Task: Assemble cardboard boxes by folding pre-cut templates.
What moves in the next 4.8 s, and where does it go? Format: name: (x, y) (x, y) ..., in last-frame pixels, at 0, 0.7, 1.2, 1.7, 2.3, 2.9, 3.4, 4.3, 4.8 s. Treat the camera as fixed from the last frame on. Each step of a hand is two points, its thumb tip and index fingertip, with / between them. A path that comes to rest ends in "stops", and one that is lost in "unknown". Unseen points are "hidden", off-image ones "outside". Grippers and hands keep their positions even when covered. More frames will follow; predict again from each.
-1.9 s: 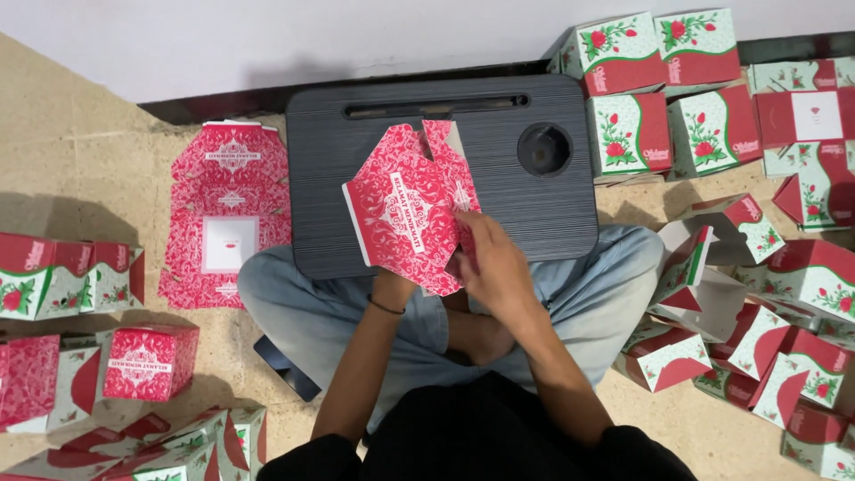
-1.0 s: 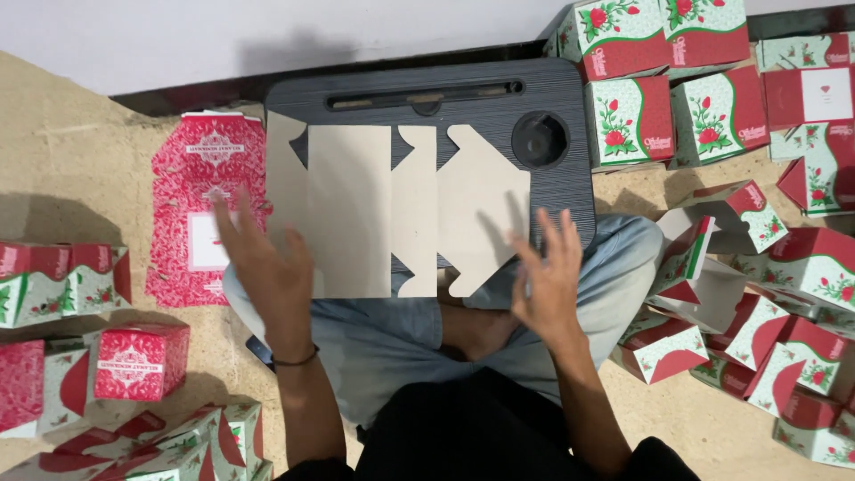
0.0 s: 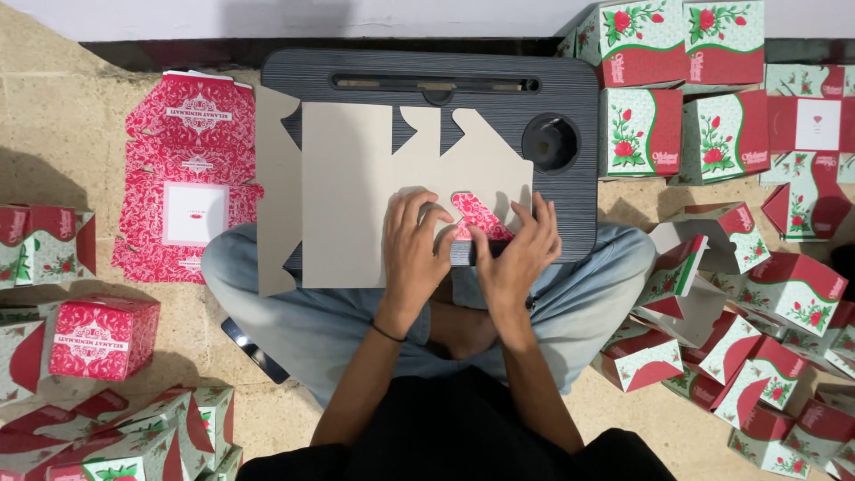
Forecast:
pink patterned cardboard box template: (394, 195) (407, 204) (397, 199) (391, 202) (392, 200) (393, 202) (404, 212) (503, 179) (502, 166)
left hand: (459, 230)/(448, 224) (430, 291)/(439, 244) (429, 278)/(447, 253) (436, 257)/(435, 256) (428, 233)/(406, 211) (415, 263)/(404, 232) (385, 311)/(391, 272) (468, 245)/(458, 232) (469, 203)/(445, 183)
right hand: (469, 226)/(513, 209) (512, 228)/(489, 230) (466, 256)/(447, 241) (455, 253)/(447, 237) (432, 228)/(453, 223) (454, 234)/(471, 237) (532, 233)/(522, 235) (549, 272)/(539, 252) (459, 224)/(512, 208)

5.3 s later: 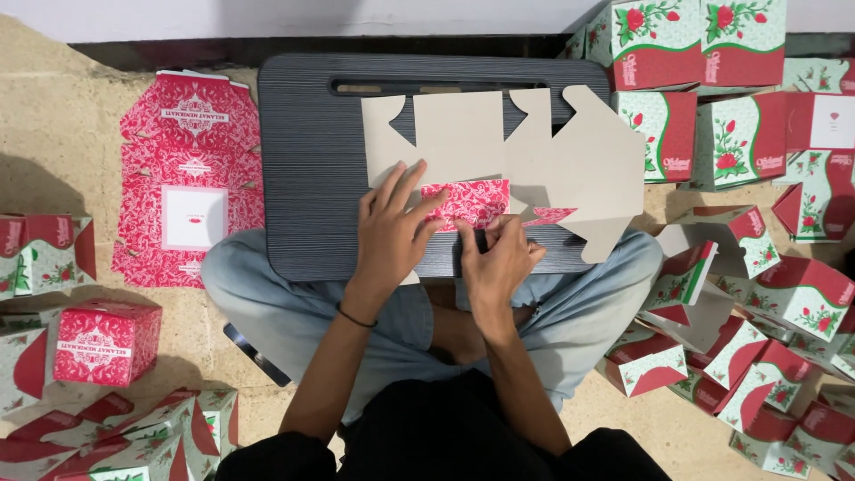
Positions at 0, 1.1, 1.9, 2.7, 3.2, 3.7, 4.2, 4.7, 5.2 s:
pink patterned cardboard box template: (501, 163) (499, 171) (496, 162) (468, 196) (364, 345) (521, 190) (516, 218) (508, 225) (507, 222)
left hand: (444, 218)/(447, 197) (383, 289)/(398, 258) (386, 212)/(372, 202) (353, 270)/(361, 268) (226, 392)/(247, 368) (279, 323)/(256, 303) (418, 275)/(432, 253) (429, 279)/(433, 261) (433, 237)/(413, 218)
right hand: (451, 224)/(490, 232) (428, 233)/(428, 229) (399, 233)/(429, 224) (464, 330)/(464, 304) (469, 359)/(468, 265) (585, 223)/(588, 210) (569, 264)/(570, 253) (555, 281)/(560, 285) (442, 248)/(462, 243)

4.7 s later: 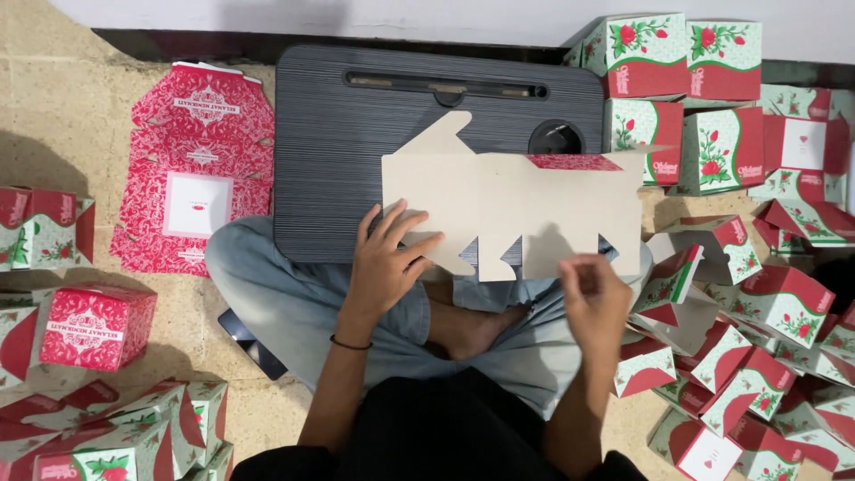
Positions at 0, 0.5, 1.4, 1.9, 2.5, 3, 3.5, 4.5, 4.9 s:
pink patterned cardboard box template: (513, 207) (512, 205) (484, 197) (438, 191) (433, 182) (433, 187) (418, 199) stops
left hand: (436, 259)/(441, 240) (441, 217)/(422, 199) (384, 209)/(380, 207) (365, 228)/(385, 221) (403, 207)/(390, 217) (405, 211)/(393, 218) (397, 232)/(411, 229) (450, 231)/(427, 194) (448, 227)/(445, 211)
right hand: (556, 263)/(561, 268) (449, 229)/(468, 224) (453, 275)/(462, 230) (446, 254)/(421, 228) (412, 215)/(437, 202) (454, 235)/(460, 220) (455, 261)/(440, 256) (486, 229)/(514, 212) (469, 231)/(514, 210)

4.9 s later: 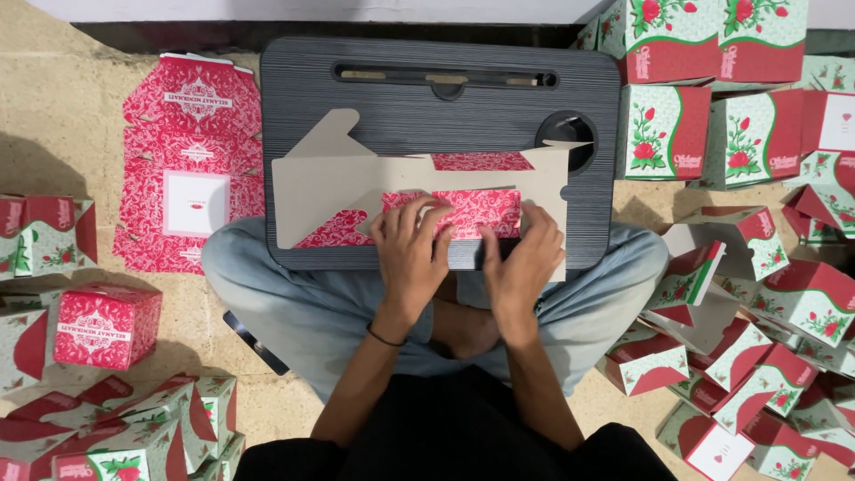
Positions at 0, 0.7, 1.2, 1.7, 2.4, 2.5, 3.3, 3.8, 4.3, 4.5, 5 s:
pink patterned cardboard box template: (419, 198) (363, 185) (353, 174) (347, 174) (338, 184) (341, 185) (389, 188) (405, 204) stops
left hand: (455, 225)/(452, 207) (378, 220)/(409, 220) (451, 219)/(447, 212) (457, 208)/(447, 208) (416, 230)/(407, 205) (400, 230)/(377, 202) (426, 211)/(420, 205) (447, 228)/(439, 226) (446, 230)/(439, 229) (450, 232)/(439, 231) (455, 236)/(446, 237)
right hand: (478, 227)/(526, 204) (496, 282)/(486, 241) (479, 206)/(501, 206) (475, 205)/(508, 186) (495, 240)/(506, 215) (493, 240)/(506, 215) (526, 232)/(527, 228) (517, 235)/(513, 232) (512, 237)/(508, 235) (510, 237)/(509, 238) (505, 238)/(504, 240)

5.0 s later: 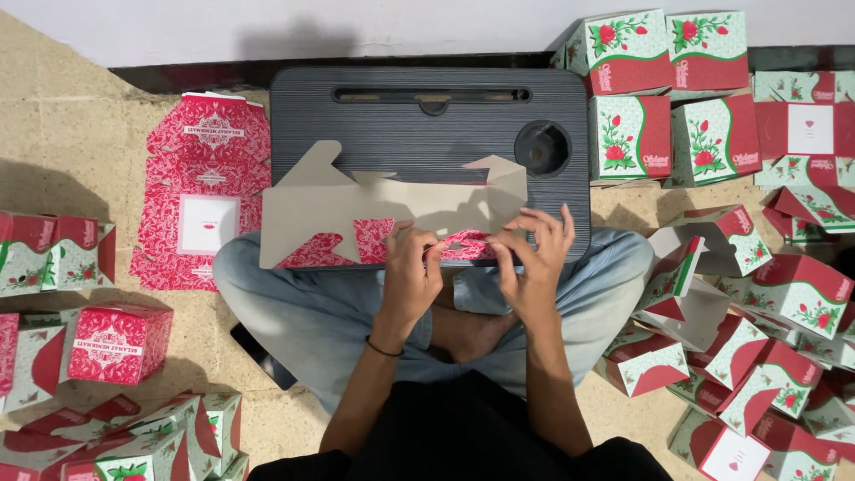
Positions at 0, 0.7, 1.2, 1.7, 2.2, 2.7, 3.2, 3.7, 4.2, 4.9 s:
pink patterned cardboard box template: (395, 216) (397, 212) (395, 214) (402, 203) (403, 206) (396, 191) (432, 190) (421, 181) (399, 168) (431, 167)
left hand: (446, 244)/(437, 245) (449, 245)/(440, 246) (449, 245)/(440, 245) (446, 256)/(448, 244) (370, 238)/(365, 226) (406, 242)/(405, 236) (419, 247)/(435, 242) (386, 252)/(388, 212) (434, 190)/(413, 176) (408, 246)/(422, 229)
right hand: (490, 239)/(490, 242) (479, 240)/(483, 238) (477, 246)/(481, 245) (471, 247)/(480, 243) (472, 243)/(480, 248) (450, 250)/(459, 253) (448, 257)/(454, 258) (407, 325)/(403, 305) (452, 278)/(439, 279) (464, 240)/(463, 218)

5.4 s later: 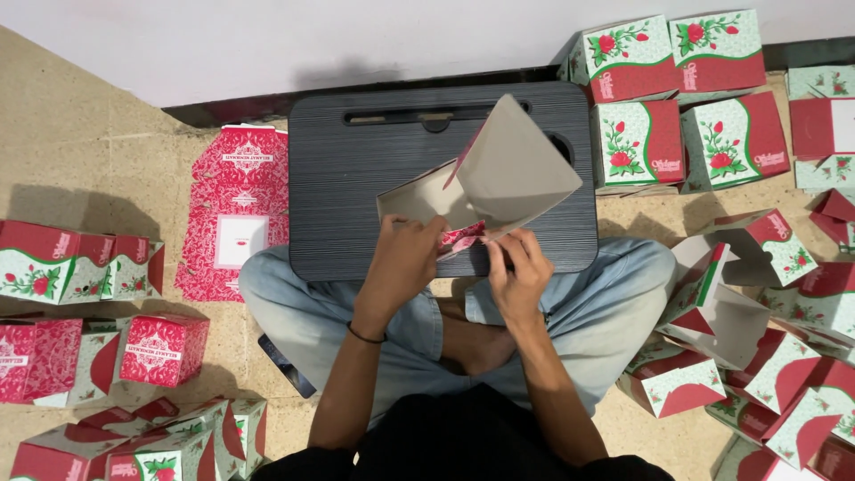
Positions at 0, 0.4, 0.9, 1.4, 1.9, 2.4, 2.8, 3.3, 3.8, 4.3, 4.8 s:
left hand: (433, 248)/(444, 234) (437, 249)/(446, 240) (440, 252)/(452, 235) (462, 256)/(462, 238) (460, 261)/(443, 262) (443, 246)/(430, 251) (441, 238)/(444, 242) (453, 239)/(459, 239) (469, 241)/(472, 230) (389, 187)/(403, 175) (453, 137)/(474, 103)
right hand: (489, 237)/(489, 239) (489, 235)/(478, 237) (478, 244)/(467, 247) (481, 239)/(475, 240) (483, 238)/(480, 238) (483, 238)/(479, 239) (479, 242)/(473, 244) (484, 237)/(477, 239) (486, 233)/(477, 236) (596, 198)/(584, 185) (535, 204)/(551, 156)

